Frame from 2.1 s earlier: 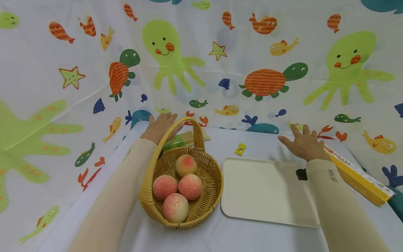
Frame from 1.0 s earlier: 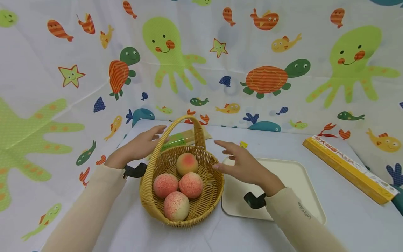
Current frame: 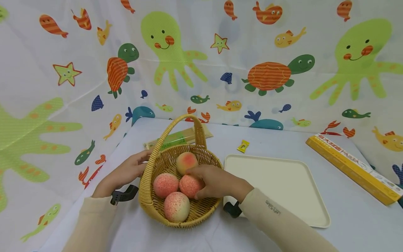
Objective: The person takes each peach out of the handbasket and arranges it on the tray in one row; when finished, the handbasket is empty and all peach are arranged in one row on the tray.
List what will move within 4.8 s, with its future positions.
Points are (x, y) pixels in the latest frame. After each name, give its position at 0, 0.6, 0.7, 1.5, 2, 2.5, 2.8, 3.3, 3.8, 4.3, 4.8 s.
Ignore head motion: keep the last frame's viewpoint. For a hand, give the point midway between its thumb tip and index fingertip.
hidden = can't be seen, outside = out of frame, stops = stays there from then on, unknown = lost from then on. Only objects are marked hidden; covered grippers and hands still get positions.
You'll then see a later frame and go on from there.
pink speckled peach: (191, 185) (191, 186) (191, 185) (214, 164) (233, 158) (236, 166) (235, 171) stops
right hand: (186, 186) (184, 186) (185, 185) (208, 162) (229, 155) (232, 164) (230, 167) (229, 164) (229, 164) (228, 168) (228, 170)

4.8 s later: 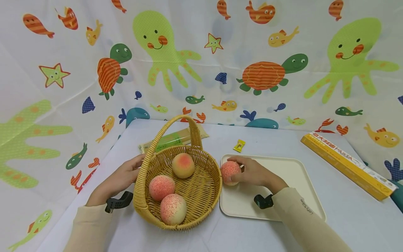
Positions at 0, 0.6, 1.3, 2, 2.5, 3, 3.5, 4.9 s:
right hand: (224, 171) (223, 174) (223, 175) (223, 175) (223, 175) (224, 174) (223, 175) (185, 178)

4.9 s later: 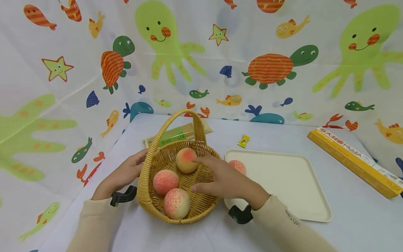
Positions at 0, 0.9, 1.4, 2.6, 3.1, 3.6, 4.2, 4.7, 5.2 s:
pink and cream speckled peach: (177, 204) (176, 204) (181, 198) (252, 168) (259, 169) (258, 171) stops
right hand: (188, 174) (166, 204) (172, 198) (249, 165) (256, 166) (254, 169) stops

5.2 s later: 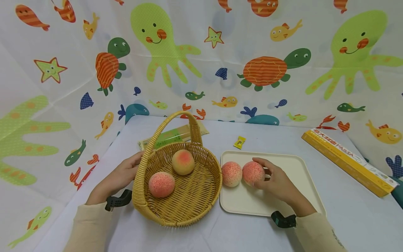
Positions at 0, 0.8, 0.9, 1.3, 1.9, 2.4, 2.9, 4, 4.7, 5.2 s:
yellow peach with red blush: (183, 162) (183, 162) (183, 162) (183, 162) (183, 162) (183, 162) (183, 162) (182, 164) (185, 169) (187, 172)
right hand: (249, 171) (250, 172) (250, 172) (250, 171) (251, 171) (247, 164) (211, 155) (172, 162) (177, 168) (179, 172)

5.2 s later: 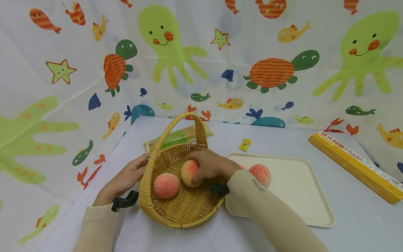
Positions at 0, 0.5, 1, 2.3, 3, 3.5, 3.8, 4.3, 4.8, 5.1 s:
yellow peach with red blush: (192, 174) (208, 164) (241, 163) (286, 170) (284, 176) stops
right hand: (184, 174) (200, 163) (236, 161) (281, 165) (279, 171) (278, 173) stops

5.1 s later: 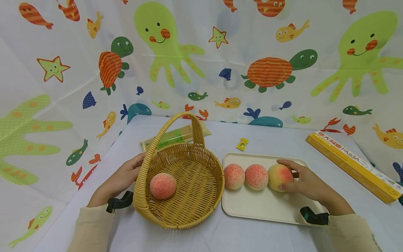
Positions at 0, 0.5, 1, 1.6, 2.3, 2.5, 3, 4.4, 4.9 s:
deep pink speckled peach: (163, 186) (163, 186) (163, 186) (163, 186) (163, 186) (163, 186) (162, 187) (203, 166) (234, 164)
right hand: (274, 174) (274, 174) (275, 174) (263, 160) (177, 167) (165, 171) (148, 189) (192, 167) (227, 162)

